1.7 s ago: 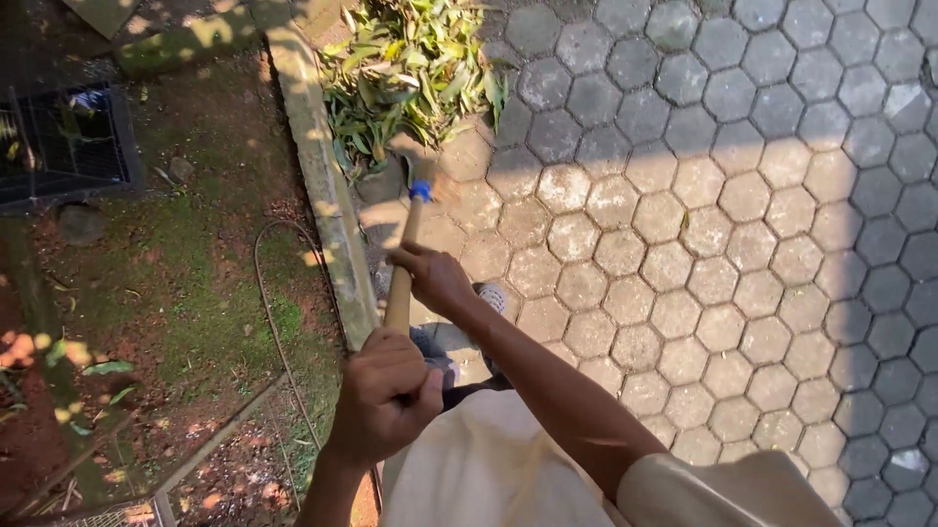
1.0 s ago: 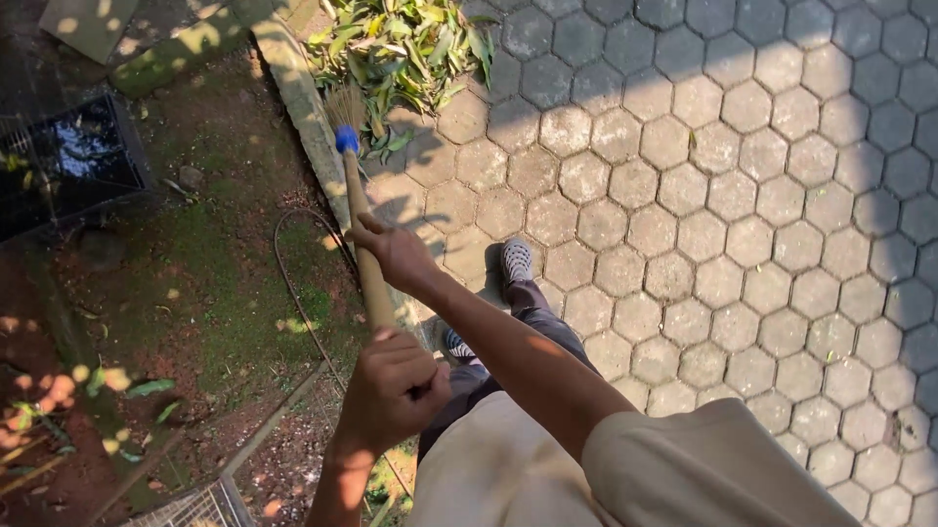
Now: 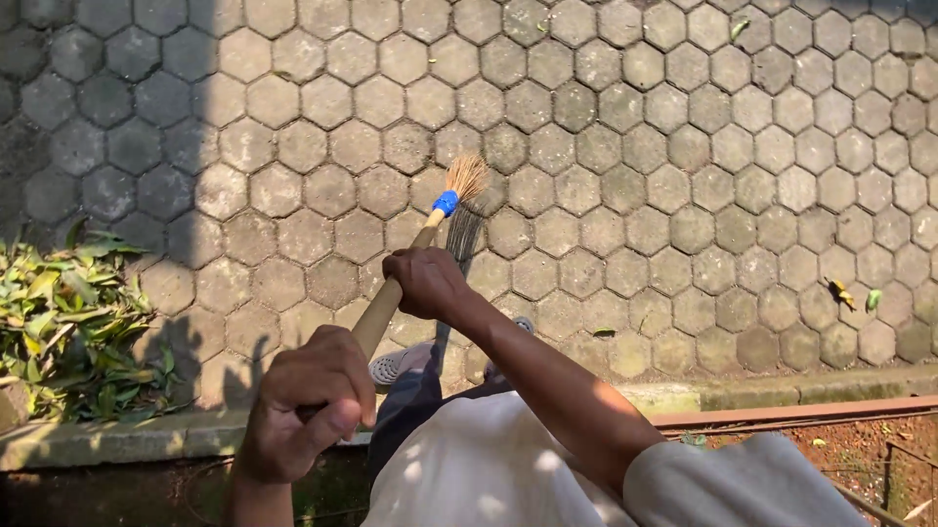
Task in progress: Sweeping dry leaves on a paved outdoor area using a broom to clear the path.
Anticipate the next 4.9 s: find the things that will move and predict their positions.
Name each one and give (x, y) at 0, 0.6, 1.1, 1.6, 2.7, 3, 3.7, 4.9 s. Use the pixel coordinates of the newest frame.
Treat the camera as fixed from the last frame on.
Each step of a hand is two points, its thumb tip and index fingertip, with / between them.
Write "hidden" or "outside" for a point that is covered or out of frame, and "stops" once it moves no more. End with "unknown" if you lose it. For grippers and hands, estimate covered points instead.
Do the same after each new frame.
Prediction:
wooden-handled broom with blue collar: (406, 266) (764, 250) (902, 231) outside outside outside outside outside
yellow-brown dry leaf: (840, 293) (840, 293) (840, 293) (840, 293) (840, 293) (840, 293) outside (655, 169)
green leaf with pale underside: (872, 300) (872, 300) (872, 300) (872, 300) (872, 300) outside hidden hidden
left hand: (357, 395)/(358, 436) (868, 250)/(817, 283) outside outside outside outside outside outside
right hand: (403, 289)/(397, 281) (661, 243)/(668, 233) (808, 226)/(802, 226) (893, 254)/(887, 243) outside outside outside outside

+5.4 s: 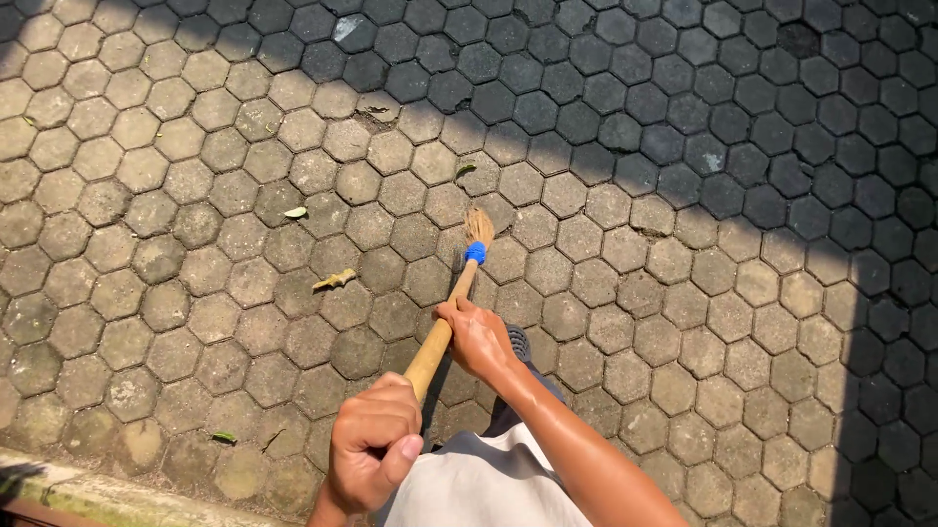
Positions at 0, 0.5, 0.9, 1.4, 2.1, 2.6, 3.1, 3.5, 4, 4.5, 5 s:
wooden-handled broom with blue collar: (451, 309) (489, 214) (504, 198) (502, 236) (509, 211) (286, 300) (74, 337) (77, 282) (134, 153) (216, 38) (196, 4)
yellow-brown dry leaf: (336, 280) (336, 280) (336, 280) (336, 280) (336, 280) (336, 280) outside (114, 347) stops
curled narrow green leaf: (466, 170) (466, 170) (466, 170) (466, 170) (466, 170) (466, 170) (466, 170) (466, 170) (466, 170) (359, 114) outside
left hand: (423, 434)/(395, 461) (532, 250)/(523, 292) (536, 236)/(534, 290) (474, 219)/(479, 266) (513, 191)/(493, 210) (161, 298)/(178, 343) outside outside (62, 128)/(80, 177) outside/(94, 39) outside
right hand: (452, 332)/(440, 322) (486, 233)/(475, 235) (483, 240)/(479, 227) (489, 260)/(480, 257) (467, 260)/(475, 252) (330, 320)/(333, 315) (159, 353)/(167, 346) (137, 314)/(151, 308) (186, 211)/(186, 211) (261, 112)/(257, 102) (230, 62)/(224, 67)

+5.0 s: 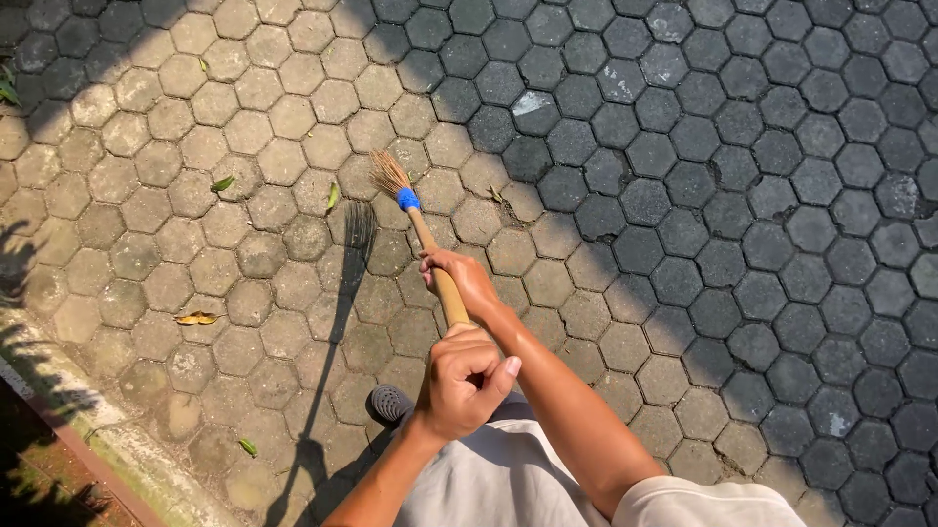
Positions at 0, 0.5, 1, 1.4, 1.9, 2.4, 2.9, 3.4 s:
wooden-handled broom with blue collar: (437, 266) (464, 260) (430, 256) (371, 243) (321, 188) (225, 166) (175, 145) (338, 80)
curled narrow green leaf: (333, 196) (245, 198) stops
small thin brown leaf: (497, 195) (497, 195) (367, 170) (346, 154) (321, 136) (180, 119) (151, 72) (116, 16)
left hand: (513, 357)/(476, 389) (428, 312)/(421, 353) (377, 326)/(385, 362) (395, 318)/(365, 351) (285, 225)/(254, 260) (95, 205)/(88, 255) (134, 168)/(119, 215) (259, 78)/(261, 119)
right hand: (432, 268)/(424, 267) (461, 278)/(458, 270) (433, 275)/(423, 269) (379, 264)/(375, 261) (341, 221)/(336, 216) (267, 213)/(263, 205) (233, 190)/(220, 187) (362, 126)/(365, 129)

